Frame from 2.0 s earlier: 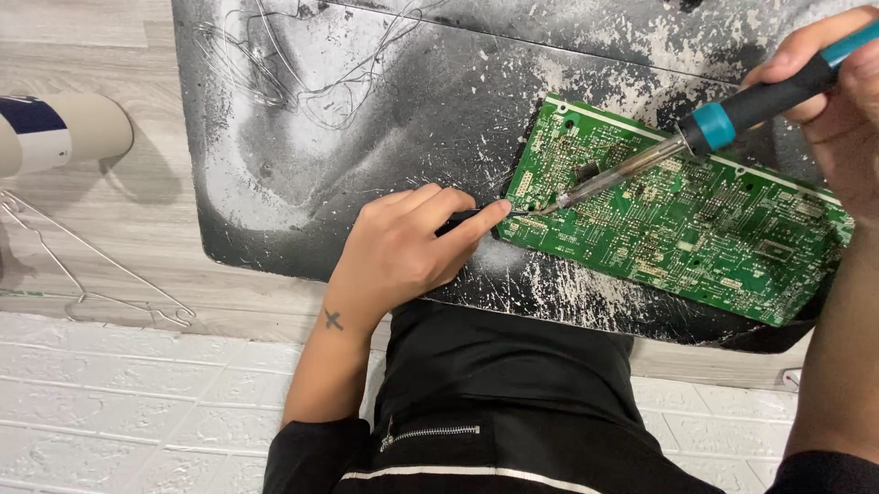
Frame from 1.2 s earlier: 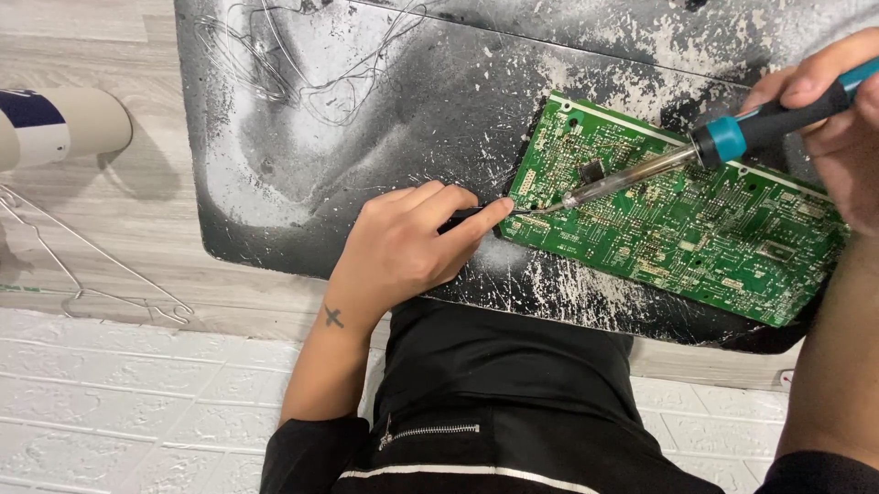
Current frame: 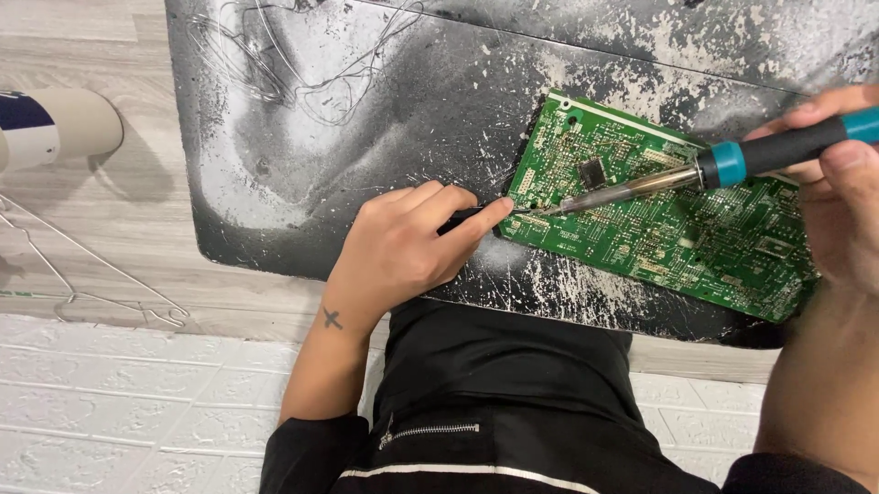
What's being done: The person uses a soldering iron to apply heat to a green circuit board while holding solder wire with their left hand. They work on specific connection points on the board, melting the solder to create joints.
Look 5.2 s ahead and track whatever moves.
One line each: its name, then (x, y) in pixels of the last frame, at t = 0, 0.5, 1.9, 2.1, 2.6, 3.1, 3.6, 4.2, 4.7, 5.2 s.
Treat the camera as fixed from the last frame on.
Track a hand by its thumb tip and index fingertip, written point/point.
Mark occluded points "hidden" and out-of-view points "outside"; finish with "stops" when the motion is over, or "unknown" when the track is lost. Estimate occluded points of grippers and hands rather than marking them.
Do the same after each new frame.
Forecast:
teal and black soldering iron: (720, 166) (724, 188) (718, 221) (717, 227) (722, 224) (726, 224) (727, 222) (727, 221) (731, 221) (736, 220)
right hand: (835, 146)/(825, 105) (833, 183)/(824, 150) (813, 231)/(817, 207) (820, 235)/(837, 215) (830, 243)/(833, 218) (837, 240)/(843, 216) (847, 242)/(844, 211) (849, 237)/(842, 207) (853, 233)/(849, 207) (856, 234)/(852, 207)

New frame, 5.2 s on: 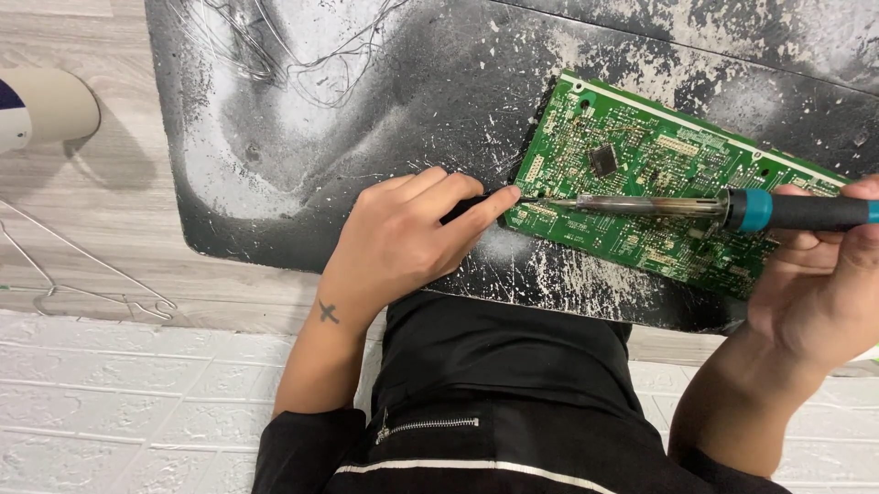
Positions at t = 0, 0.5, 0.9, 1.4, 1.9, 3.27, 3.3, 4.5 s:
teal and black soldering iron: (747, 210) (759, 211) (737, 205) (746, 211) (747, 203) (858, 177) (868, 173) outside
black tweezers: (468, 203) (467, 204) (467, 204) (468, 203) (469, 204) (475, 214) (475, 214) (465, 225)
left hand: (486, 201)/(512, 193) (483, 202)/(511, 193) (484, 201)/(514, 195) (482, 198)/(515, 192) (482, 201)/(515, 193) (497, 211)/(531, 207) (498, 211)/(532, 207) (488, 227)/(521, 221)
right hand: (873, 226)/(868, 197) (878, 226)/outside (865, 218)/(857, 193) (870, 224)/(864, 197) (877, 211)/(861, 187) outside outside outside

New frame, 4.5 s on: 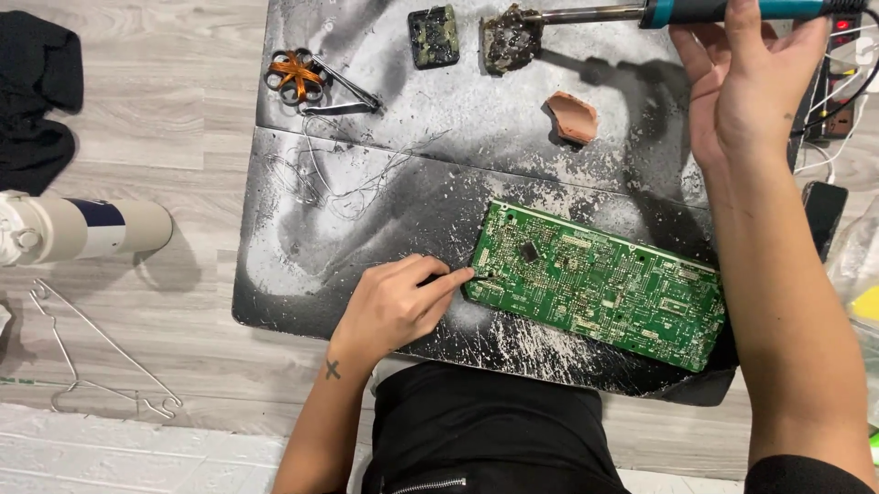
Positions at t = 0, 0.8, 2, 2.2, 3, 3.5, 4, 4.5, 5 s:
teal and black soldering iron: (657, 11) (657, 12) (634, 235) (612, 249) (616, 253) (612, 251) (627, 253) stops
right hand: outside/(771, 4) outside (705, 212)/(744, 176) (676, 231)/(716, 201) (687, 243)/(711, 212) (682, 237)/(707, 209) (697, 239)/(692, 222) (692, 240)/(685, 224) (691, 233)/(688, 221)

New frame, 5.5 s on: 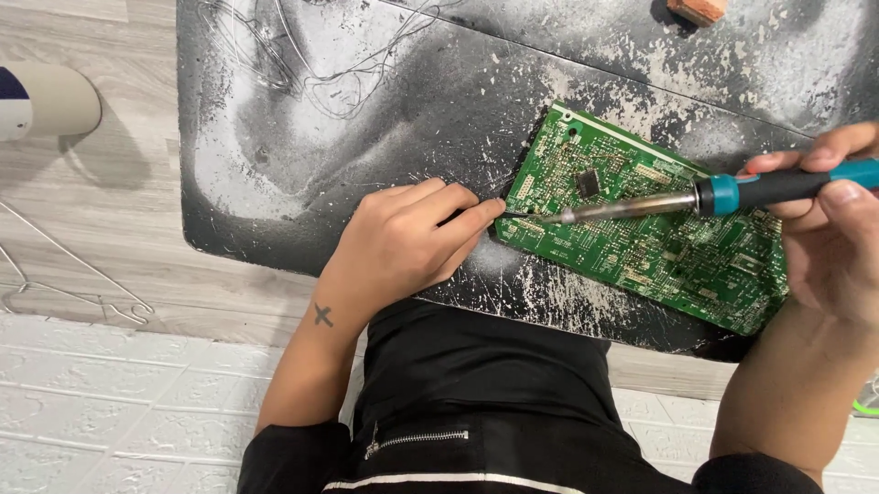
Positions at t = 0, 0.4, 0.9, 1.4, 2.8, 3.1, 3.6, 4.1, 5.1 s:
teal and black soldering iron: (717, 196) (738, 203) (721, 205) (733, 212) (736, 207) (727, 198) (723, 195) stops
right hand: (833, 183)/(820, 163) (855, 193)/(842, 176) (847, 198)/(829, 180) (855, 209)/(836, 188) (848, 195)/(835, 177) (844, 189)/(827, 171) (836, 183)/(821, 168) (835, 179)/(828, 161) (827, 176)/(819, 162)

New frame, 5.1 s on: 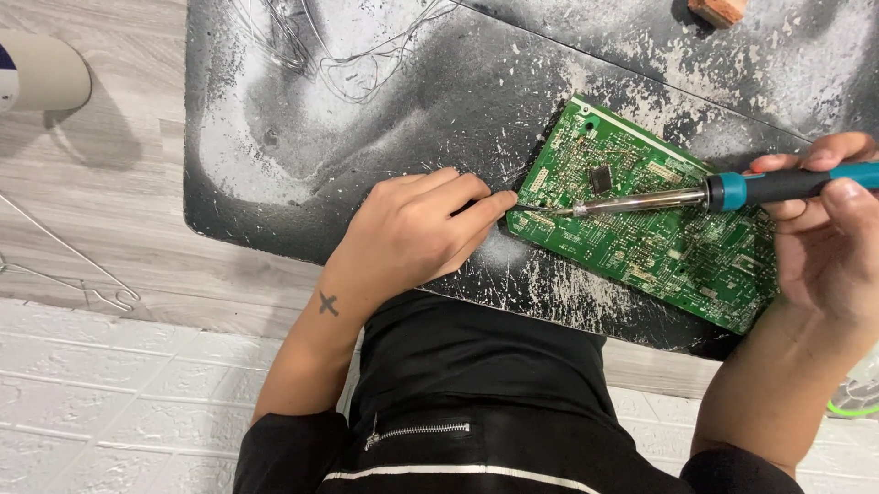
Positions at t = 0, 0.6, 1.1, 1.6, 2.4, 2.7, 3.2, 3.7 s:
teal and black soldering iron: (727, 192) (727, 192) (732, 195) (730, 190) (739, 190) (820, 183) outside outside
black tweezers: (468, 204) (468, 204) (468, 203) (468, 202) (478, 203) (507, 206) (563, 246) hidden
left hand: (494, 205)/(505, 199) (494, 205)/(505, 199) (496, 205)/(504, 199) (494, 204)/(505, 198) (498, 204)/(514, 199) (524, 208)/(534, 202) (550, 232)/(565, 206) (583, 285)/(550, 180)
right hand: (834, 181)/(825, 167) (832, 185)/(829, 164) (838, 184)/(826, 169) (837, 182)/(820, 165) (855, 178)/(839, 161) outside outside outside

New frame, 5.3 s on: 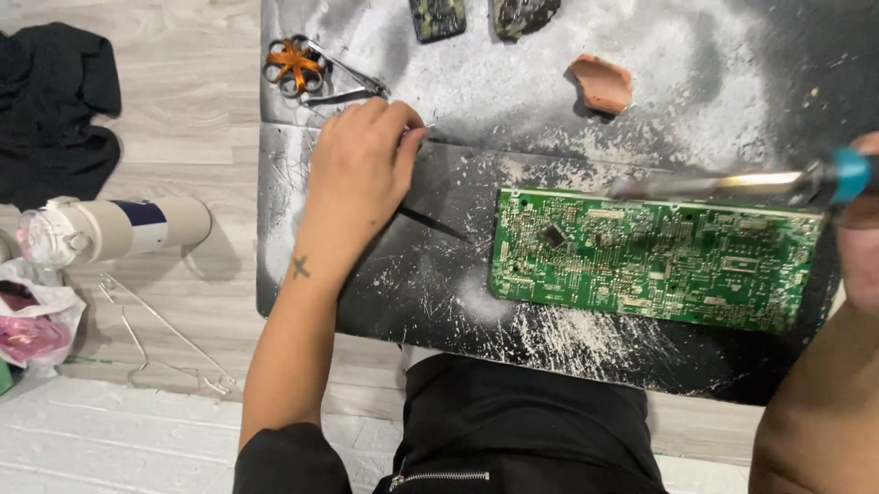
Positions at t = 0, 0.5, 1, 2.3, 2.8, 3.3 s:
teal and black soldering iron: hidden (672, 260) (684, 255) (691, 264) (729, 283) (735, 281)
loose coil of solder wire: (295, 167) (342, 188) (349, 186) (359, 190) stops
left hand: (421, 134)/(416, 134) (461, 237)/(466, 236) (475, 254)/(473, 255) (479, 254)/(471, 256) stops

